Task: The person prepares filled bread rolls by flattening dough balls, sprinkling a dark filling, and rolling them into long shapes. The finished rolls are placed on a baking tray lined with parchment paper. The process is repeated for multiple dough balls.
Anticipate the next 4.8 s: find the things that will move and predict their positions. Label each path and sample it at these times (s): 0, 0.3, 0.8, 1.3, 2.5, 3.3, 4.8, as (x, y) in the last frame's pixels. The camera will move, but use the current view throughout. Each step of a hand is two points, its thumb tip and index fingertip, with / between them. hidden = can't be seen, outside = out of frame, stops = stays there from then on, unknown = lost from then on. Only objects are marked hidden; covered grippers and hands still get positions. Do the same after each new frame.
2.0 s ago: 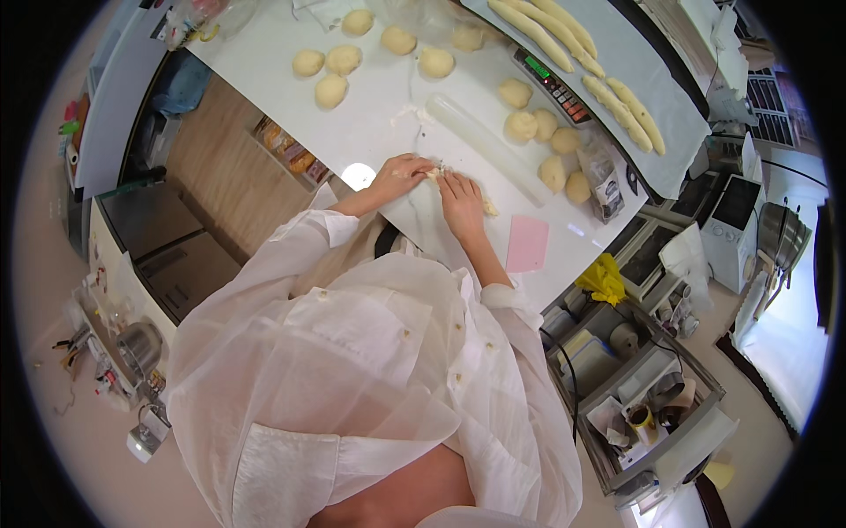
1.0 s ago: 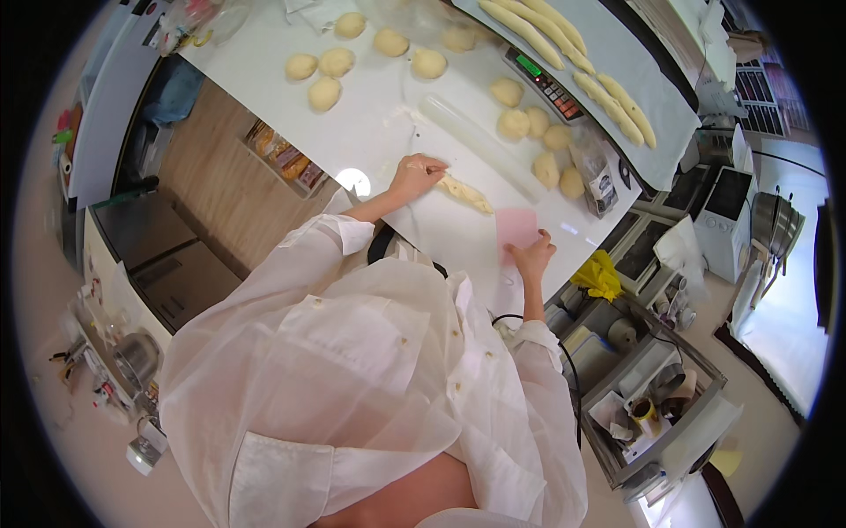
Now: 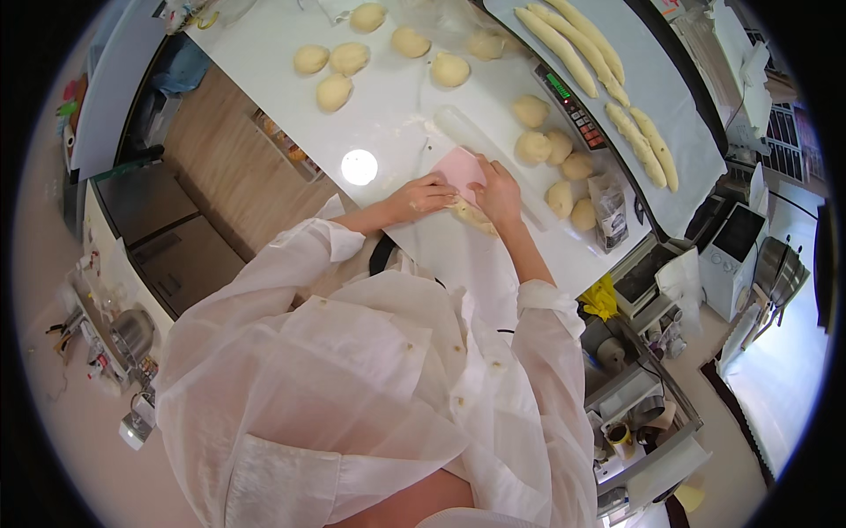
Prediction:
filled dough log: (469, 213) (468, 215) (466, 212) (461, 211) (461, 215) (462, 213) (465, 187)
pink dough scraper: (459, 172) (436, 175) (527, 257) stops
left hand: (445, 204)/(454, 198) (448, 207)/(455, 203) (436, 207)/(457, 186) (439, 195)/(456, 174) (433, 199)/(444, 185) (432, 211)/(444, 196) (450, 193)/(475, 174)
right hand: (472, 185)/(478, 155) (456, 187)/(449, 159) (528, 265)/(549, 253) (454, 219)/(465, 199) (441, 209)/(446, 205) (476, 227)/(489, 210) (460, 195)/(482, 171)

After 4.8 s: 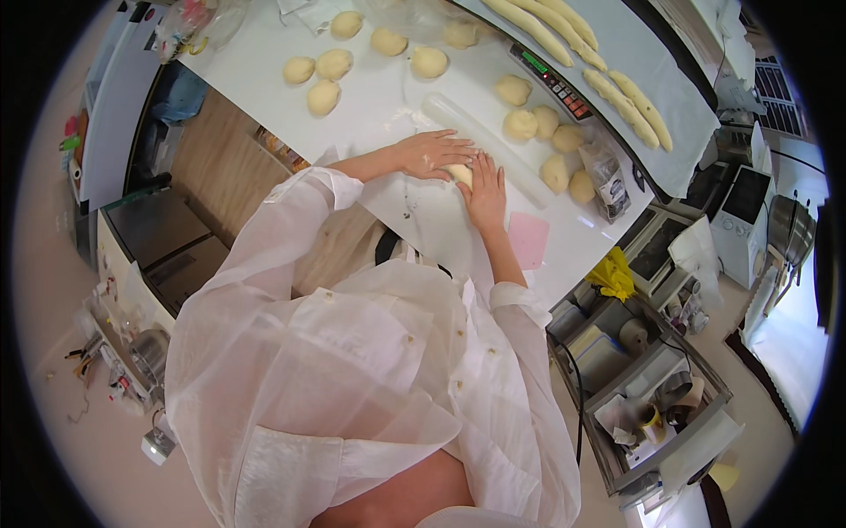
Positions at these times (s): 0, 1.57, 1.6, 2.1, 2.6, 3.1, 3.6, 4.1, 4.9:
filled dough log: (461, 174) (444, 184) stops
left hand: (447, 181)/(469, 160) (423, 181)/(431, 173) (423, 182)/(430, 174) (425, 175)/(426, 169) (420, 177)/(429, 158) (423, 175)/(423, 170) (420, 171)/(426, 154) (413, 171)/(422, 156) (409, 172)/(413, 162)
right hand: (458, 182)/(476, 157) (436, 175)/(437, 171) (435, 176)/(437, 172) (431, 183)/(434, 179) (430, 188)/(441, 176) (432, 184)/(438, 180) (427, 179)/(433, 172) (419, 173)/(422, 170) (421, 175)/(424, 168)

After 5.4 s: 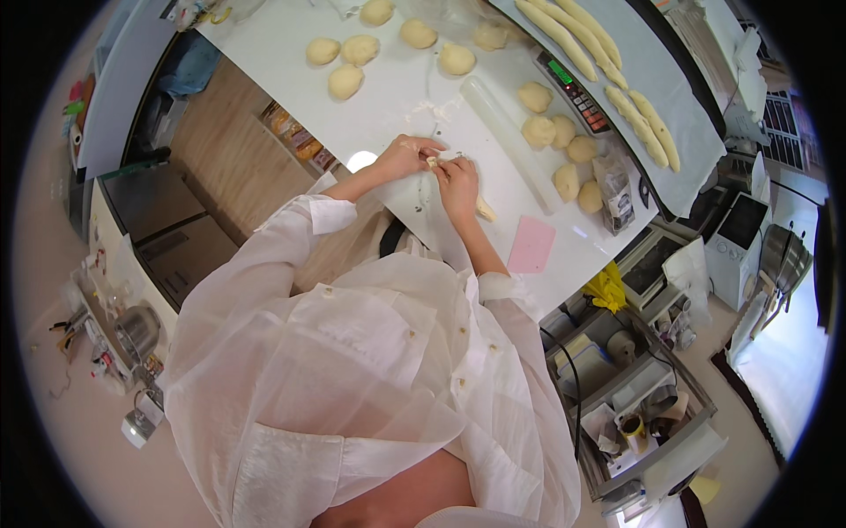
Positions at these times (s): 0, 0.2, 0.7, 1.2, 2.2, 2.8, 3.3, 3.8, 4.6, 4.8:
filled dough log: (456, 185) (456, 185) (457, 185) (458, 182) (621, 136) (667, 118) stops
translucent white rolling pin: (510, 143) (510, 143) (510, 143) (510, 143) (510, 143) (510, 143) (510, 166) (507, 190) (494, 202) (493, 201)
pale dough piece: (538, 131) (538, 131) (538, 131) (538, 131) (538, 131) (538, 131) (544, 121) (434, 137) (437, 144) (434, 126)
left hand: (431, 168)/(442, 149) (433, 168)/(444, 154) (429, 170)/(441, 162) (433, 168)/(444, 164) (605, 130)/(615, 120) (651, 113)/(660, 102) (544, 133)/(553, 116) (441, 148)/(443, 132) (445, 149)/(437, 132) (440, 137)/(435, 119)
right hand: (436, 169)/(439, 163) (437, 165)/(439, 163) (444, 185)/(449, 176) (463, 196)/(472, 180) (620, 152)/(630, 140) (676, 166)/(684, 158) (516, 177)/(537, 160) (500, 229)/(514, 219) (491, 243)/(501, 236) (489, 243)/(499, 235)

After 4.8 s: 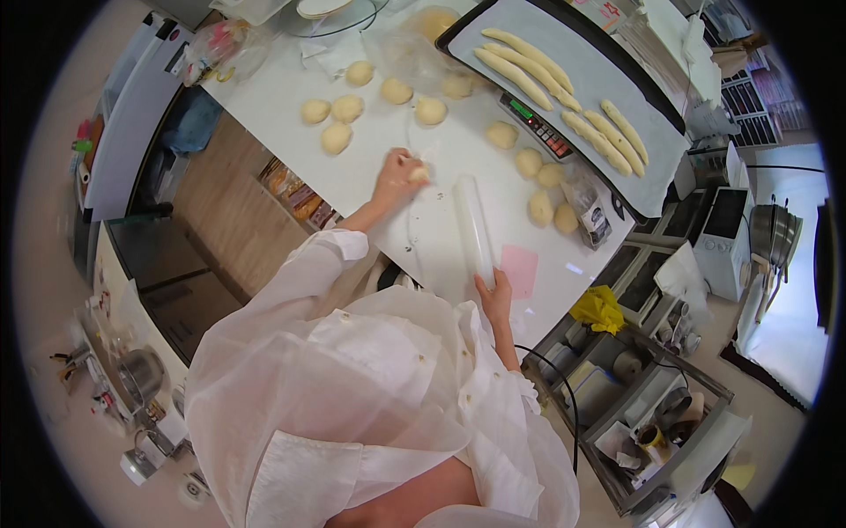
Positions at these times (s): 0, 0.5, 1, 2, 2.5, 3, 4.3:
translucent white rolling pin: (476, 235) (482, 237) (488, 240) (450, 207) (461, 175) (449, 207) (406, 265)
pale dough piece: (416, 173) (445, 196) (414, 244) (450, 214) (453, 210) (454, 206) (445, 227)
left hand: (423, 183)/(417, 166) (448, 209)/(452, 197) (410, 252)/(420, 245) (435, 197)/(446, 172) (462, 147)/(463, 118) (454, 182)/(456, 160) (470, 195)/(466, 187)
right hand: (478, 276)/(486, 268) (479, 278)/(488, 272) (481, 280)/(488, 277) (458, 218)/(473, 193) (487, 169)/(500, 146) (470, 188)/(487, 168) (441, 280)/(434, 267)

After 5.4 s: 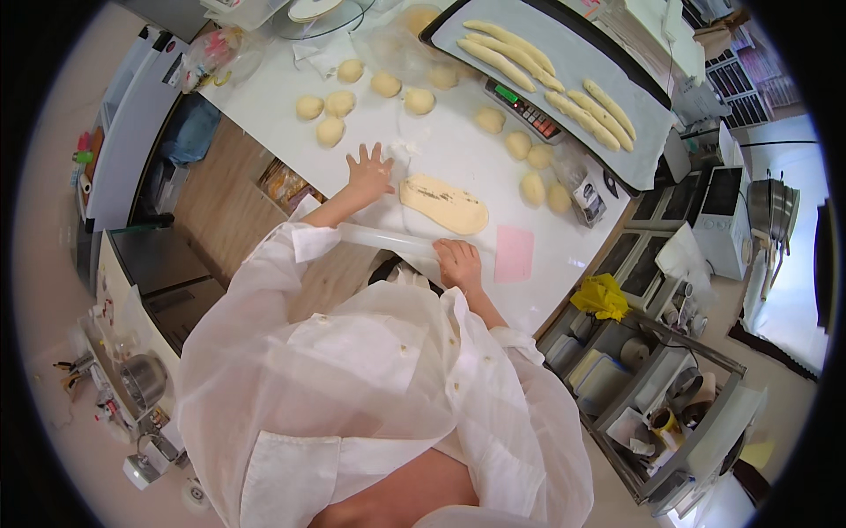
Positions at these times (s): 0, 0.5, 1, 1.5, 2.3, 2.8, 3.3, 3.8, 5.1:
translucent white rolling pin: (403, 244) (445, 202) (470, 170) stops
clear bag of dark filling: (584, 193) (584, 193) (584, 193) (583, 196) (464, 218) (464, 217) (468, 223) (475, 228) (502, 244)
left hand: (401, 183)/(399, 161) (427, 184)/(435, 160) (461, 175)/(472, 152) (421, 181)/(429, 162) (428, 231)/(436, 211) (426, 229)/(434, 213) (426, 200)/(431, 179) (436, 215)/(448, 192) (464, 233)/(479, 202)
right hand: (446, 256)/(439, 243) (466, 209)/(476, 187) (568, 218)/(597, 202) (580, 224)/(600, 206) (486, 252)/(499, 236) (489, 250)/(505, 239) (490, 255)/(506, 242) (496, 259)/(512, 246) (518, 276)/(535, 260)

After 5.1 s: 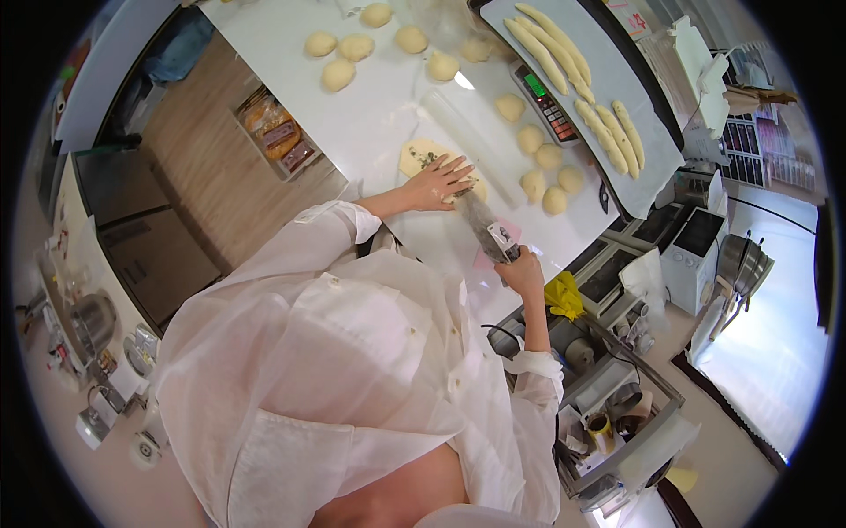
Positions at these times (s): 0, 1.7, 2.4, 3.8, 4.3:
clear bag of dark filling: (492, 232) (463, 208) (491, 237) (570, 203) (573, 213)
left hand: (452, 209)/(475, 183) (427, 188)/(434, 152) (439, 189)/(450, 161) (437, 152)/(445, 144) (438, 159)/(442, 152)
right hand: (499, 267)/(516, 253) (474, 246)/(493, 229) (495, 273)/(514, 259) (553, 223)/(579, 225) (482, 199)/(490, 189)

